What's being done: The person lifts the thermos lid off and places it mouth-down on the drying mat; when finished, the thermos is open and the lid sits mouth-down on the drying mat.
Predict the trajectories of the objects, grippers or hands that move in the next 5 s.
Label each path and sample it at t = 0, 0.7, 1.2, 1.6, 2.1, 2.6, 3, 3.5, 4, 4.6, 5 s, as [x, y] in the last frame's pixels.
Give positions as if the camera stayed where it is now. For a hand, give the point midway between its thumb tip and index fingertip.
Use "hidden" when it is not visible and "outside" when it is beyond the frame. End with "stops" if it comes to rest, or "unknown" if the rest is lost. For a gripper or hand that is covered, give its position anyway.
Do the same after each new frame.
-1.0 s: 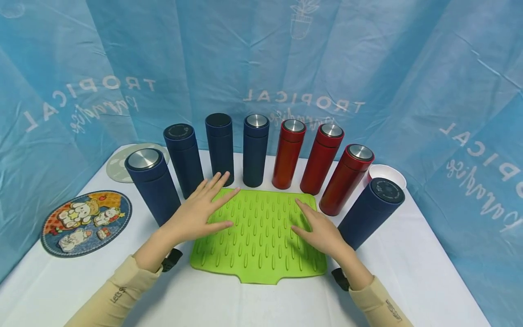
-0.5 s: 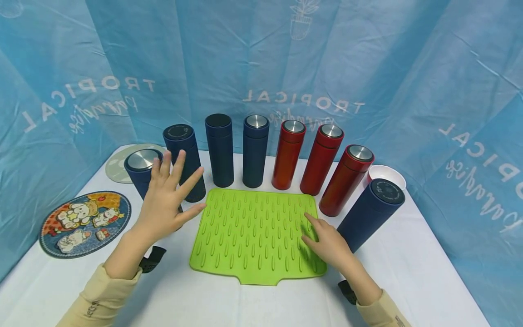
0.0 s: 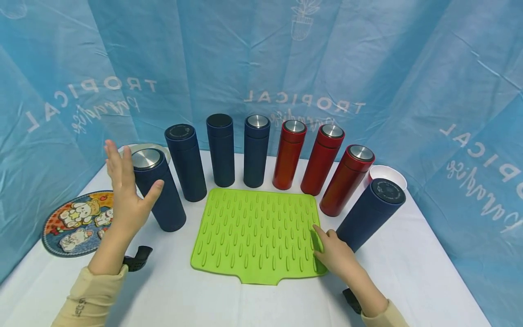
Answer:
navy blue thermos body: [161, 198] [160, 195] [160, 194] [162, 194] [187, 199] [197, 200] [209, 201] [214, 206] [216, 210] [224, 212] [227, 210]
navy thermos lid with silver top: [147, 163] [147, 163] [146, 163] [150, 162] [190, 168] [217, 177] [237, 186] [257, 202] [265, 211] [273, 214] [277, 211]
left hand: [143, 165] [149, 173] [155, 180] [160, 181] [186, 187] [205, 191] [219, 195] [234, 204] [240, 210] [249, 213] [251, 211]
right hand: [307, 238] [300, 239] [298, 241] [298, 240] [296, 236] [293, 225] [290, 212] [285, 205] [281, 201] [273, 198] [272, 197]

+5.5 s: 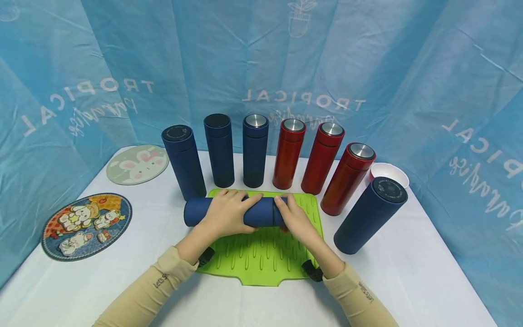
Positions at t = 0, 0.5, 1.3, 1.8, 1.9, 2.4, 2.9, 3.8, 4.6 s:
right hand: [270, 197] [272, 194] [275, 194] [273, 196] [273, 196] [271, 199] [273, 206] [273, 220] [286, 192]

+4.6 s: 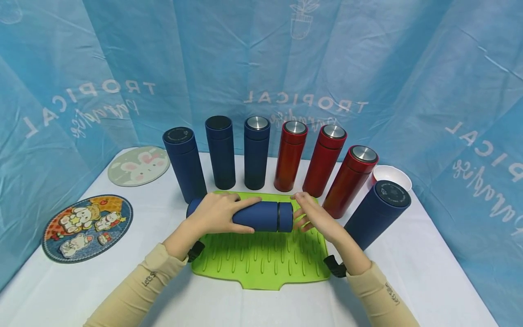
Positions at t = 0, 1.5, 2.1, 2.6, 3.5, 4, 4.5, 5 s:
right hand: [287, 195] [283, 201] [280, 211] [281, 206] [281, 207] [282, 205] [281, 209] [284, 212]

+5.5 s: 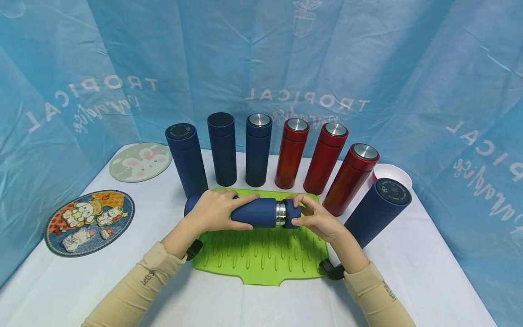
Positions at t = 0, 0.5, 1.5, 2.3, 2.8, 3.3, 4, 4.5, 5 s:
navy blue thermos body: [234, 212] [231, 211] [223, 201] [188, 197] [173, 199] [162, 201] stops
navy thermos lid with silver top: [293, 213] [293, 212] [293, 212] [293, 213] [291, 215] [291, 215] [291, 215] [289, 214] [281, 208]
left hand: [249, 212] [246, 211] [223, 199] [185, 191] [169, 191] [156, 193] [155, 192] stops
right hand: [287, 213] [286, 210] [286, 211] [286, 210] [282, 212] [282, 212] [282, 212] [281, 210] [273, 202]

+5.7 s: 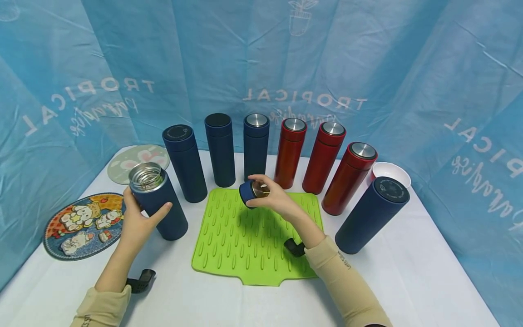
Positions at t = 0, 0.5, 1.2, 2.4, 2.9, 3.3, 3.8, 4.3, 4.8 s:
navy thermos lid with silver top: [252, 193] [242, 193] [229, 195] [221, 200] stops
right hand: [243, 189] [233, 192] [220, 193] [216, 198] [216, 199] [218, 191] [245, 188] [267, 191] [284, 199]

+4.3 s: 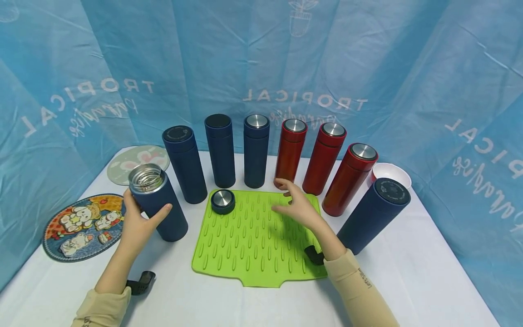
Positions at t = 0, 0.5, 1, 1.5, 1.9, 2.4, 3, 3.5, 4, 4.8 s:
left hand: [151, 192] [150, 192] [150, 192] [141, 187] [128, 170] [158, 170] [199, 164] [190, 161] [182, 154] [180, 155]
right hand: [267, 192] [285, 200] [300, 215] [303, 226] [303, 228] stops

